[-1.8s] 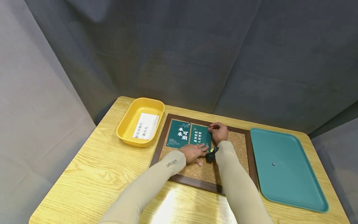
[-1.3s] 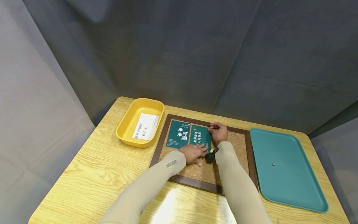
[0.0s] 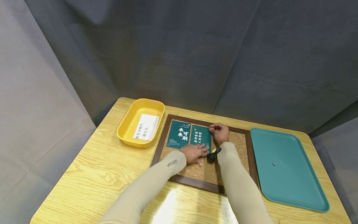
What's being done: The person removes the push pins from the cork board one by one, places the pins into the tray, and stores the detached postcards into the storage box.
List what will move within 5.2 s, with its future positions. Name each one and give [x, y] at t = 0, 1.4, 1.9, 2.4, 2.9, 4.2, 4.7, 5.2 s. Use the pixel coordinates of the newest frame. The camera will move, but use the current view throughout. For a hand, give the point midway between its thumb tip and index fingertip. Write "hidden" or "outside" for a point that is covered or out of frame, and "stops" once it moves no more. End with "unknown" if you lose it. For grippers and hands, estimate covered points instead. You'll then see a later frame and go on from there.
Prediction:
small silver push pin: [210, 128] [222, 137] [248, 148] [274, 166] [279, 172] [276, 174] stops
right hand: [214, 127] [227, 135] [252, 145] [277, 163] [284, 169] [286, 169] [283, 168] [275, 161]

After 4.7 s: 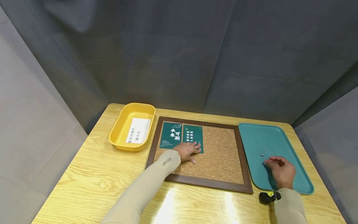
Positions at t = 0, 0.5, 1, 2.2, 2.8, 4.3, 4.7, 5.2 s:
right hand: [270, 158] [262, 152] [244, 146] [208, 152] [206, 156] [207, 157] unknown

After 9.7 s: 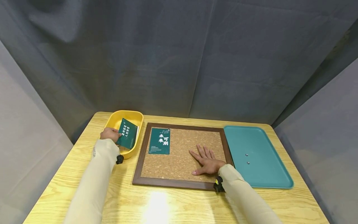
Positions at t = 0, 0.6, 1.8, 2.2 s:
left hand: [127, 133] [125, 133] [127, 132] [138, 125]

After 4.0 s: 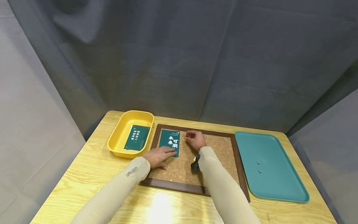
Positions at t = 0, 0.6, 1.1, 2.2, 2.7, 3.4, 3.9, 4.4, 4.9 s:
right hand: [191, 135] [185, 132] stops

